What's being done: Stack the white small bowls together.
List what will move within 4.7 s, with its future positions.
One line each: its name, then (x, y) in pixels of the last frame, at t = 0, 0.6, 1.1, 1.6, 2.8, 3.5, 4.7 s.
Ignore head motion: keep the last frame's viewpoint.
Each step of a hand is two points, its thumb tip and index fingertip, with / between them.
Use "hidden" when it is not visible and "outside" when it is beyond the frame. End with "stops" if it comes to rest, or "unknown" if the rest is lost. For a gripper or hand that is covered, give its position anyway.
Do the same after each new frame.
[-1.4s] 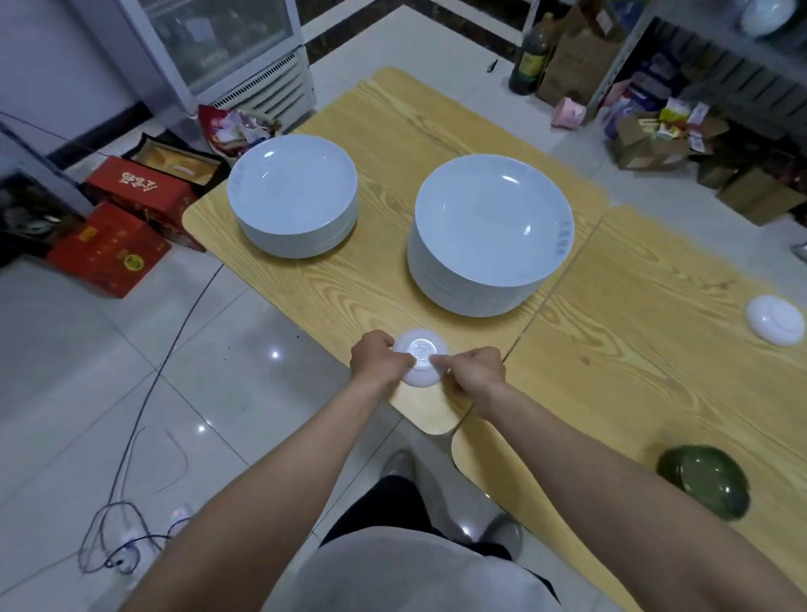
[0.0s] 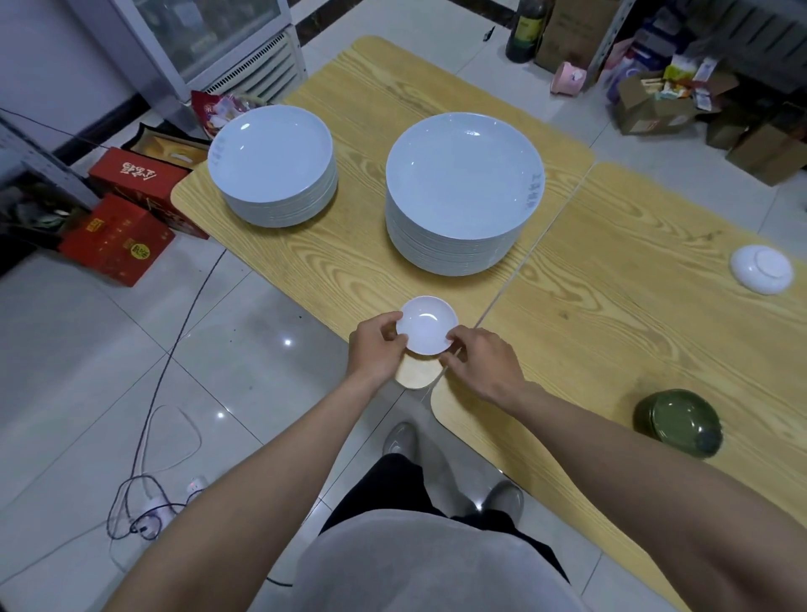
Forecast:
small white bowl: (762, 269) (762, 269) (762, 269) (762, 269) (756, 267) (730, 296) (760, 328)
left hand: (402, 337)/(400, 313) (552, 339)/(547, 297) (777, 363)/(767, 306) outside (753, 265)/(729, 251) (709, 282)/(709, 278) (778, 321)/(764, 275)
right hand: (444, 352)/(447, 335) (576, 359)/(592, 304) outside outside (765, 267)/(769, 283) (746, 326)/(753, 317) (798, 361)/(794, 339)

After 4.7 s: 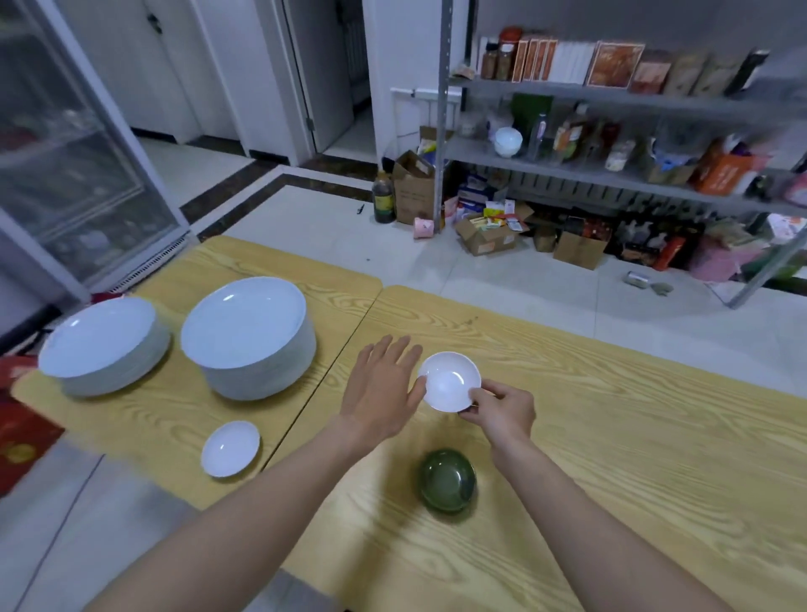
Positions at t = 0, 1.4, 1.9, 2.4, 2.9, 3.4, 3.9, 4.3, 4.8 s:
small white bowl: (231, 449) (245, 446) (261, 440) (354, 431) (523, 506) (547, 522) (540, 510) (556, 520) (559, 520)
small white bowl: (449, 381) (287, 430) (304, 427) (399, 417) (586, 513) (621, 541) (584, 523) (567, 518) (565, 515)
left hand: (423, 373)/(417, 344) (214, 460)/(210, 436) (211, 460)/(226, 429) (312, 447)/(325, 414) (495, 527)/(500, 489) (524, 536)/(526, 503) (530, 524)/(534, 498) stops
right hand: (474, 399)/(473, 383) (297, 448)/(306, 436) (308, 447)/(320, 435) (410, 444)/(418, 432) (611, 560)/(618, 545) (649, 584)/(660, 574) (610, 555)/(613, 542) (591, 547)/(595, 534) (590, 540)/(597, 533)

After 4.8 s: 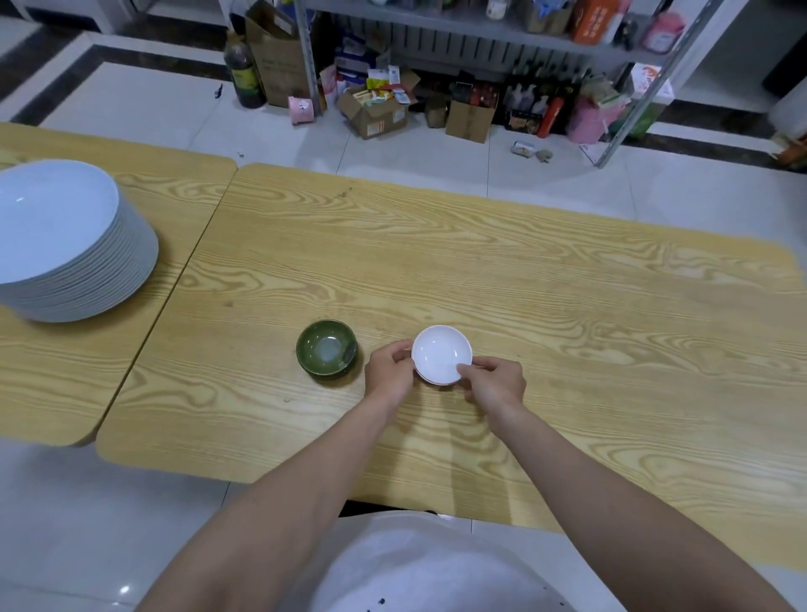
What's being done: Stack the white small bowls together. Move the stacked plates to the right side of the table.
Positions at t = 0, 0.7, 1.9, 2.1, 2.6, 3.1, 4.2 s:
tall stack of large white plates: (63, 237) (63, 237) (63, 237) (63, 237) (66, 238) (89, 245) (69, 209)
left hand: (412, 366)/(415, 344) (308, 270)/(284, 201) outside outside outside outside outside
right hand: (460, 367)/(468, 361) (356, 280)/(388, 186) outside outside (38, 233)/(96, 173) (61, 238)/(108, 210) (43, 221)/(99, 180)

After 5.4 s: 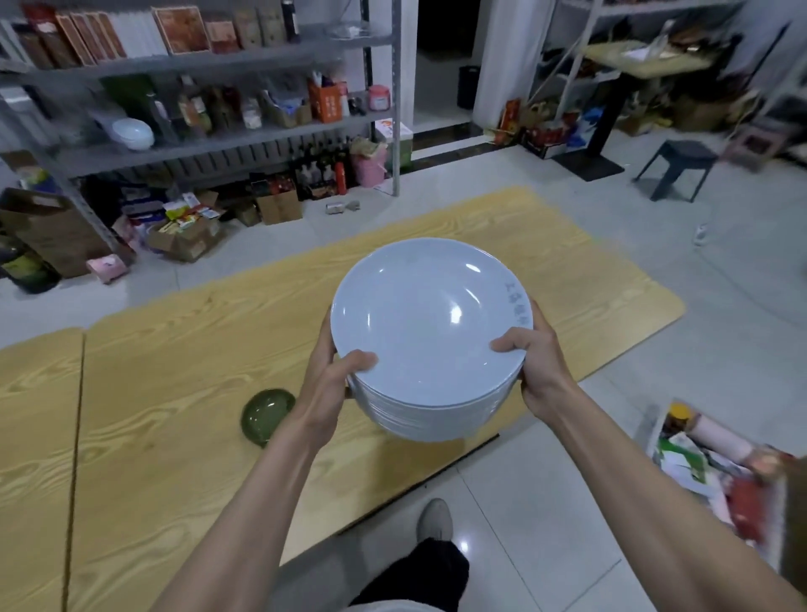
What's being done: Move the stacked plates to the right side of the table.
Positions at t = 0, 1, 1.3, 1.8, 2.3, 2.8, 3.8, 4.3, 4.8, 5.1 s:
tall stack of large white plates: (431, 332) (523, 219) (524, 215) (519, 215) (511, 208) (511, 209) (502, 205) (502, 205) (502, 205) hidden
left hand: (374, 360)/(360, 302) (521, 207)/(496, 184) (527, 198)/(503, 181) (521, 197)/(498, 188) (509, 197)/(491, 181) (511, 196)/(499, 177) (506, 206)/(497, 211) (438, 290)/(404, 262) (238, 485)/(152, 466) outside
right hand: (493, 350)/(491, 295) (576, 205)/(560, 186) (570, 199)/(556, 184) (562, 198)/(552, 181) (554, 192)/(547, 176) (556, 192)/(546, 179) (547, 208)/(543, 210) (477, 284)/(451, 245) (313, 408)/(271, 365) (171, 494)/(108, 454)

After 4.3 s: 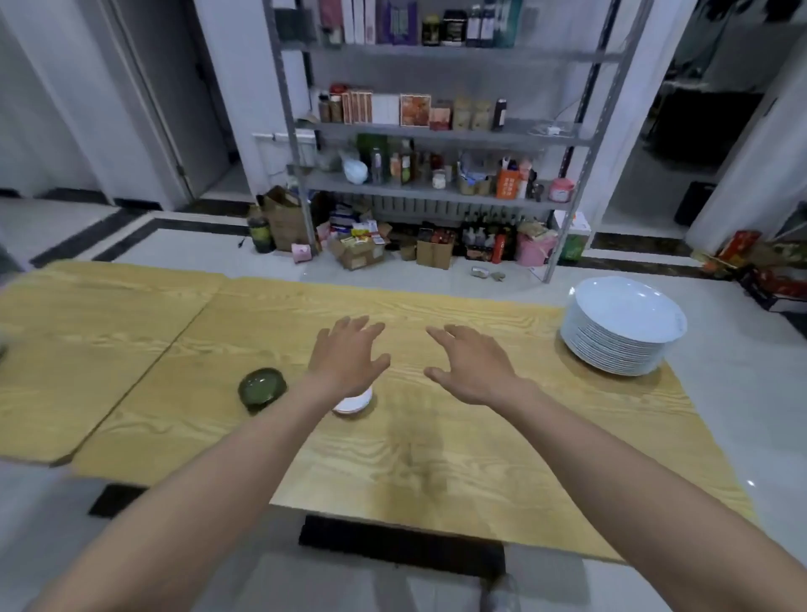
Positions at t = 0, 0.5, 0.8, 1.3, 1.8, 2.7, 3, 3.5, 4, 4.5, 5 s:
short stack of medium white plates: hidden outside outside outside outside outside outside outside outside outside (51, 340)
left hand: (389, 351)/(382, 316) (140, 383)/(116, 344) (39, 396)/(7, 363) outside outside outside outside outside outside outside (15, 354)/(46, 330)
right hand: (425, 363)/(428, 321) (212, 369)/(217, 330) (125, 370)/(122, 331) (38, 333)/(31, 300) outside outside outside outside outside outside (64, 364)/(104, 335)

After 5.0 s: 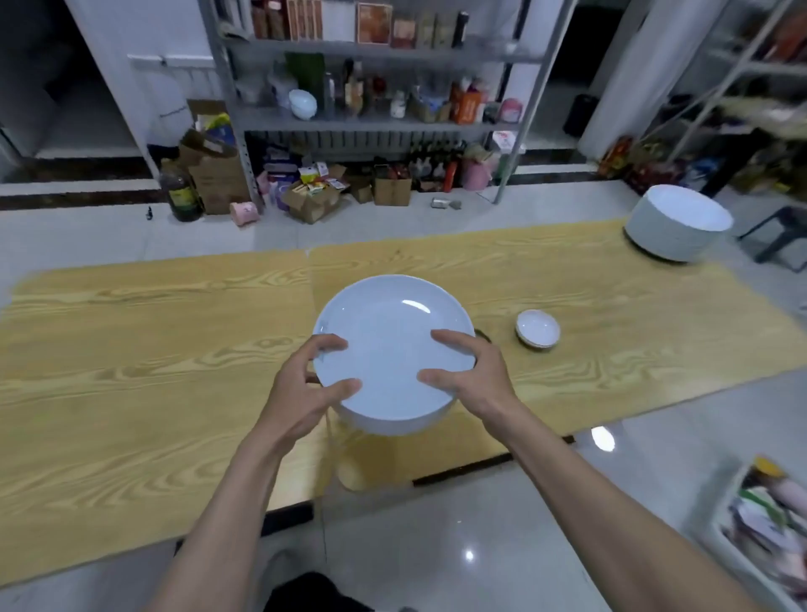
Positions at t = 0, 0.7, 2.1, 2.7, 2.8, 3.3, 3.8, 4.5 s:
short stack of medium white plates: (393, 352) (596, 269) (632, 228) (615, 232) stops
left hand: (358, 382)/(349, 347) (576, 280)/(561, 257) (621, 236)/(609, 222) (605, 240)/(590, 229) (605, 239)/(589, 228) (600, 242)/(588, 231) (592, 256)/(573, 234) (522, 312)/(502, 286)
right hand: (418, 373)/(429, 331) (613, 288)/(625, 263) (640, 242)/(645, 226) (623, 245)/(628, 230) (623, 245)/(628, 230) (627, 244)/(628, 234) (621, 258)/(620, 237) (565, 306)/(558, 274)

